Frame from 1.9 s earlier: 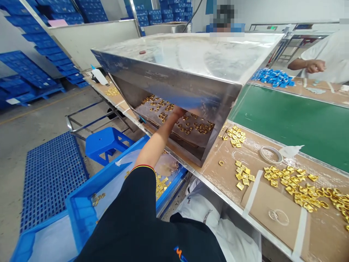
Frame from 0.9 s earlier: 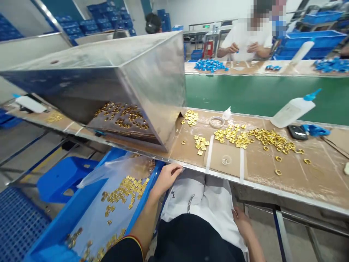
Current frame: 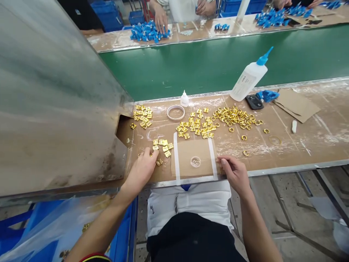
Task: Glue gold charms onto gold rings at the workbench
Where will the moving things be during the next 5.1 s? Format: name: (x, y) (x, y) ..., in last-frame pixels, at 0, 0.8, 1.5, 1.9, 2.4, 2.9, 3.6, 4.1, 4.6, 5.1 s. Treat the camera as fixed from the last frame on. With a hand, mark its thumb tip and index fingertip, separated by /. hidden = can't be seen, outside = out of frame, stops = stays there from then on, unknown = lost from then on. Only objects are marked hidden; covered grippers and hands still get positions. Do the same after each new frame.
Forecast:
square gold charm: (159, 162) (179, 174) (185, 171) (193, 182) (196, 184) (194, 176) (192, 174) (190, 174) stops
thin applicator stick: hidden (200, 161) (199, 162) (199, 182) (201, 184) (198, 160) (199, 158) (199, 172) (193, 174) (193, 174)
left hand: (150, 159)/(155, 156) (180, 176)/(181, 166) (186, 171)/(191, 167) (194, 185)/(197, 176) (200, 189)/(199, 180) (199, 180)/(196, 173) (196, 178)/(195, 171) (194, 180)/(193, 172) stops
right hand: (221, 159)/(216, 160) (202, 165)/(200, 160) (200, 161)/(198, 158) (205, 181)/(201, 185) (203, 177)/(202, 185) (200, 158)/(197, 160) (202, 156)/(200, 159) (204, 170)/(203, 170) (196, 173)/(195, 173) (194, 174)/(193, 173)

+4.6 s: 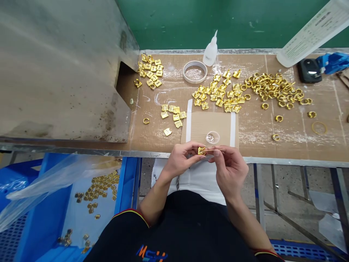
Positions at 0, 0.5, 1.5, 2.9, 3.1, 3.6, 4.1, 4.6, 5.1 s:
thin applicator stick: (210, 151) (209, 151) (209, 151) (223, 134) (221, 147) (211, 150) stops
right hand: (214, 150)/(213, 150) (211, 151)/(210, 149) (211, 152)/(209, 151) (229, 135)/(225, 136) (228, 145)/(225, 144) (215, 151)/(214, 149) (213, 151)/(211, 149) stops

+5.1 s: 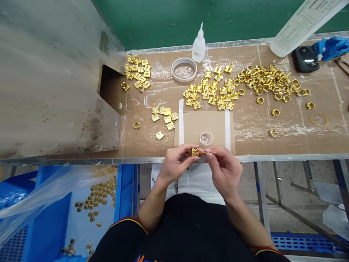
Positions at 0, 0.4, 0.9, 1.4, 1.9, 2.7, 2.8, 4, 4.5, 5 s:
thin applicator stick: (203, 153) (203, 152) (203, 152) (203, 152) (209, 136) (209, 153) (207, 153) (204, 153) stops
right hand: (207, 154)/(204, 153) (207, 152)/(204, 151) (207, 153)/(205, 152) (208, 153)/(205, 153) (214, 138)/(209, 138) (216, 153)/(214, 151) (214, 153)/(211, 151) (209, 154)/(205, 153) (208, 156)/(204, 154) (208, 156)/(203, 155)

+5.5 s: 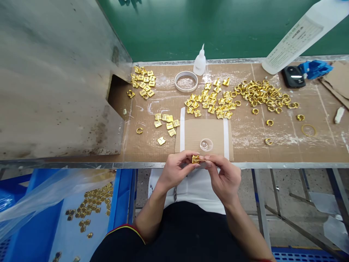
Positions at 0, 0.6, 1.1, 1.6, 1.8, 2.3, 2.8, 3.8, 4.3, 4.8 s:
square gold charm: (196, 159) (195, 159) (195, 159) (193, 158) (192, 160) (181, 181) (123, 226) (87, 242) (79, 245) (135, 222)
thin applicator stick: (203, 161) (203, 160) (203, 160) (215, 148) (210, 146) hidden hidden hidden hidden hidden
left hand: (201, 165)/(200, 156) (200, 165)/(200, 156) (200, 165)/(200, 156) (198, 163)/(198, 155) (198, 165)/(196, 157) (187, 187)/(182, 173) (120, 239)/(131, 210) (75, 259)/(99, 224) outside/(94, 222) (130, 250)/(144, 195)
right hand: (207, 161)/(203, 161) (206, 161)/(203, 159) (206, 160)/(203, 159) (219, 152)/(216, 149) (215, 147)/(212, 141) (278, 162)/(272, 156) outside unknown

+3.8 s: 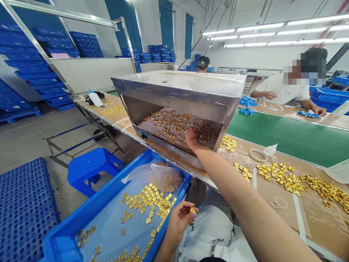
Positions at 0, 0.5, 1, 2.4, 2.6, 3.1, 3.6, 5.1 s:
square gold charm: (193, 211) (211, 202) (273, 195) (287, 195) (287, 195) (284, 194) (284, 194) (295, 204)
gold ring: hidden (223, 191) (301, 201) (299, 197) (297, 196) (289, 194) (287, 194) (294, 200)
left hand: (196, 212)/(194, 207) (214, 204)/(211, 197) (281, 199)/(271, 189) (294, 200)/(285, 191) (295, 200)/(286, 191) (294, 199)/(285, 192) (293, 200)/(285, 193) (294, 195)/(293, 201)

